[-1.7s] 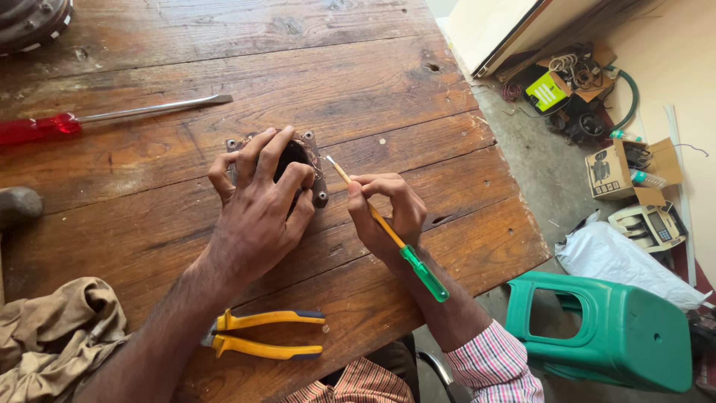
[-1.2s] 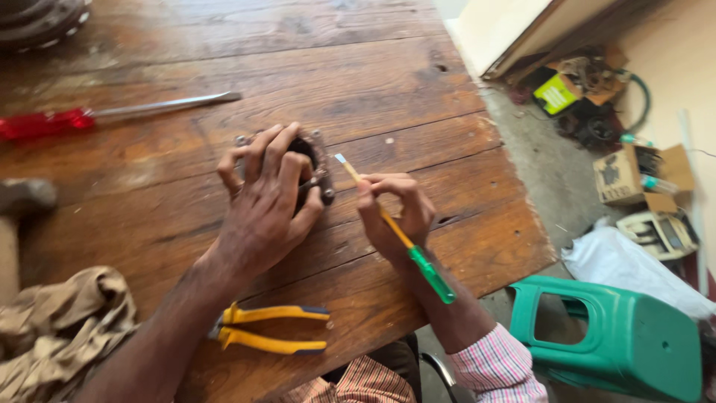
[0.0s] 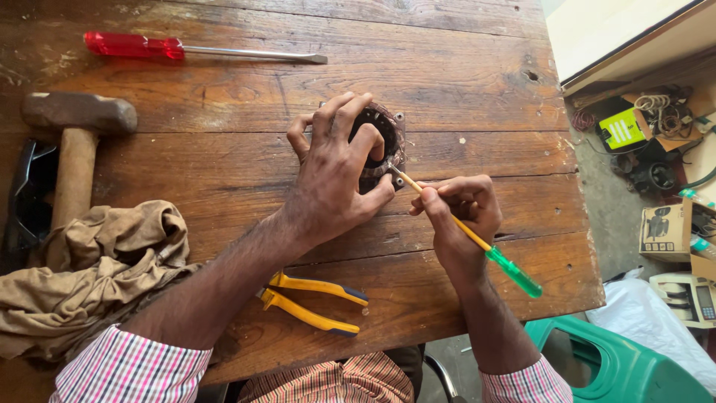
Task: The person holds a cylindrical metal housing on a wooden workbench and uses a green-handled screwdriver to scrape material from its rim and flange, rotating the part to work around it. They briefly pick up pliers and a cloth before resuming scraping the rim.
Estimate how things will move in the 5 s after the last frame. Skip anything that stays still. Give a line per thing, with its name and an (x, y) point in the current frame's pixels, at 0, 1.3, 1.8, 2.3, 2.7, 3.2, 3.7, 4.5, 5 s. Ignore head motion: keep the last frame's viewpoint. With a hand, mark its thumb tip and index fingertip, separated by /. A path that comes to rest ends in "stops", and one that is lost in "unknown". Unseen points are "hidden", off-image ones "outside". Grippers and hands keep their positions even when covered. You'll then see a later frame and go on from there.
green-handled screwdriver with yellow shaft: (470, 234) (472, 176) (473, 164) (466, 165) (465, 166) (465, 167) (478, 182) (484, 186) (491, 209)
left hand: (387, 182)/(375, 153) (388, 187)/(382, 168) (387, 184)/(380, 169) (382, 184)/(376, 171) (381, 186)/(374, 172) (380, 185)/(375, 154) (382, 187)/(376, 145) (384, 192)/(376, 151) (385, 191)/(378, 162)
right hand: (431, 190)/(446, 187) (436, 165)/(444, 161) (433, 158)/(443, 154) (428, 159)/(438, 154) (427, 159)/(438, 156) (428, 157)/(438, 153) (439, 166)/(447, 162) (441, 170)/(454, 158) (437, 185)/(453, 180)

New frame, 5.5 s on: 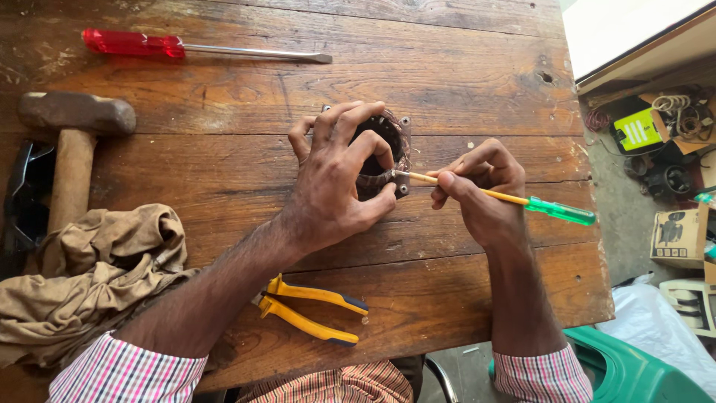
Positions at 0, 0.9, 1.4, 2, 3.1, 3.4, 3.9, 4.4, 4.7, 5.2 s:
green-handled screwdriver with yellow shaft: (497, 195) (484, 194) (469, 182) (488, 172) (481, 172) (490, 186) (488, 219) (485, 222) (491, 213) (472, 205)
left hand: (389, 193)/(383, 165) (398, 200)/(386, 154) (399, 201)/(387, 152) (387, 190)/(383, 177) (387, 198)/(369, 183) (388, 196)/(376, 182) (388, 192)/(378, 167) (387, 190)/(379, 168) (388, 182)/(378, 167) (385, 180)/(373, 167)
right hand: (447, 174)/(462, 169) (444, 173)/(457, 169) (436, 165)/(445, 167) (465, 148)/(472, 151) (449, 148)/(455, 149) (448, 158)/(461, 151) (425, 199)/(436, 199) (421, 194)/(432, 192) (433, 182)/(445, 182) (420, 168)/(431, 167)

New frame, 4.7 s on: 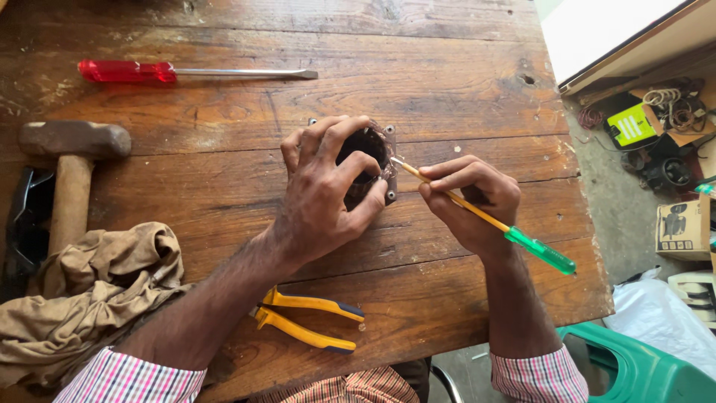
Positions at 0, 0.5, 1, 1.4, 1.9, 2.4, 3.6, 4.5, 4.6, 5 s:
green-handled screwdriver with yellow shaft: (483, 215) (464, 208) (462, 211) (462, 211) (476, 200) (480, 200) (480, 212) (468, 208) (472, 213) (470, 234)
left hand: (380, 190)/(370, 176) (377, 188)/(365, 176) (374, 182)/(358, 173) (370, 177)/(356, 171) (360, 178)/(353, 175) (363, 174)/(357, 171) (378, 212)/(372, 143) (376, 210)/(366, 136) stops
right hand: (424, 187)/(436, 186) (411, 175)/(422, 172) (412, 175)/(421, 173) (411, 175)/(420, 173) (419, 183)/(428, 173) (418, 184)/(429, 174) (429, 190)/(440, 187) (426, 187)/(436, 184) (425, 191)/(436, 188) (422, 198)/(432, 200)

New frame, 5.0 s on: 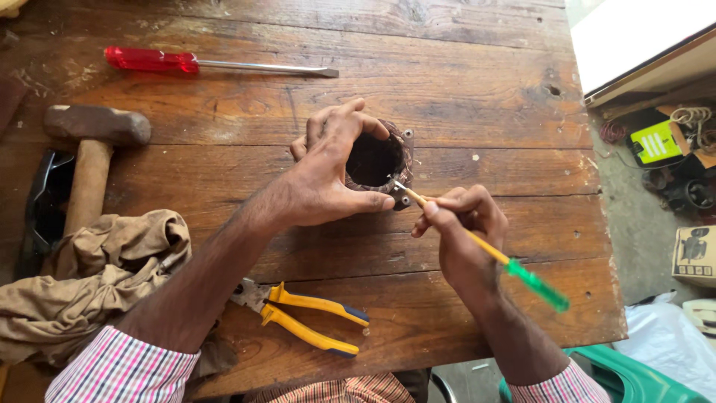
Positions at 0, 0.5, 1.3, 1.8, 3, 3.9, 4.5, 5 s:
green-handled screwdriver with yellow shaft: (482, 244) (484, 209) (491, 226) (498, 229) (486, 217) (529, 226) (509, 261) (496, 264)
left hand: (389, 212)/(382, 137) (392, 214)/(383, 132) (392, 211)/(383, 131) (392, 212)/(385, 131) (391, 210)/(384, 128) (383, 183)/(380, 174) (384, 169)/(382, 137) (382, 167)/(379, 136)
right hand: (435, 204)/(445, 207) (443, 188)/(452, 184) (446, 198)/(455, 196) (442, 197)/(451, 198) (444, 191)/(454, 186) (454, 197)/(451, 183) (430, 206)/(443, 211) (426, 204)/(436, 209)

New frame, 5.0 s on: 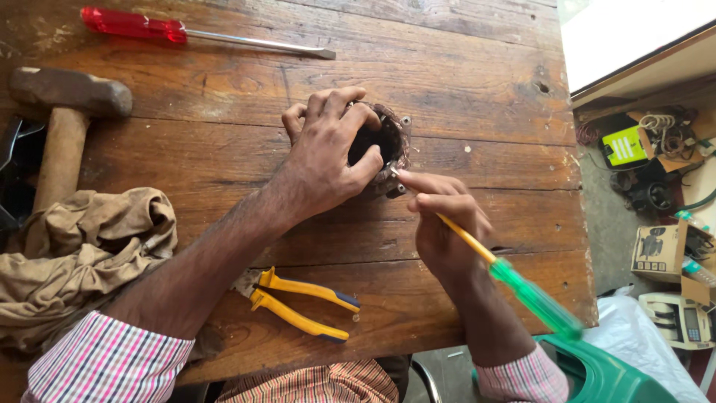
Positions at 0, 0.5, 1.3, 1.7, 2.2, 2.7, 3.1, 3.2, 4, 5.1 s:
green-handled screwdriver with yellow shaft: (486, 254) (489, 251) (484, 244) (512, 247) (492, 253) (512, 202) (503, 159) (506, 160) (432, 148) (484, 129)
left hand: (374, 155)/(372, 124) (373, 156)/(370, 126) (368, 158)/(365, 131) (381, 163)/(374, 147) (378, 167)/(371, 161) (375, 166)/(368, 160) (376, 163)/(362, 152) (376, 163)/(361, 150) (373, 168)/(365, 159) (374, 157)/(365, 154)
right hand: (418, 194)/(429, 198) (421, 195)/(426, 195) (418, 189)/(422, 191) (437, 184)/(452, 184) (421, 184)/(435, 182) (424, 176)/(433, 172) (421, 166)/(427, 165) (423, 171)/(433, 167) (388, 184)/(395, 165) (449, 155)/(447, 152)

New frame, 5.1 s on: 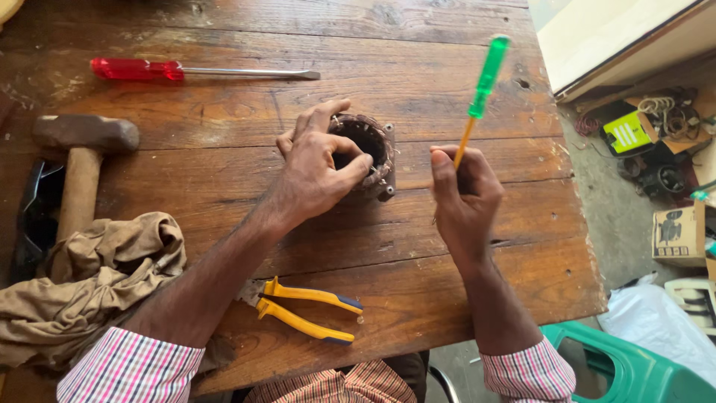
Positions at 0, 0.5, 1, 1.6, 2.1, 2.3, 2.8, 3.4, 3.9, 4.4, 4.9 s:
green-handled screwdriver with yellow shaft: (469, 129) (428, 138) (398, 147) (408, 159) (417, 163) (516, 129) (470, 187) (481, 222) (487, 216) (508, 236) (493, 238)
left hand: (368, 166)/(360, 165) (337, 111)/(330, 116) (347, 122)/(329, 85) (360, 152)/(360, 126) (369, 161)/(369, 141) (373, 163)/(373, 144) (386, 184)/(379, 180) (380, 212)/(368, 192) (382, 204)/(388, 130) (385, 199)/(382, 122) (391, 197)/(385, 124)
right hand: (439, 157)/(437, 154) (410, 160)/(413, 158) (402, 164)/(407, 163) (395, 168)/(398, 166) (412, 174)/(412, 178) (483, 137)/(482, 148) (465, 145)/(496, 125) (485, 180)/(469, 149) (442, 170)/(445, 153) (426, 204)/(442, 194) (412, 199)/(422, 199)

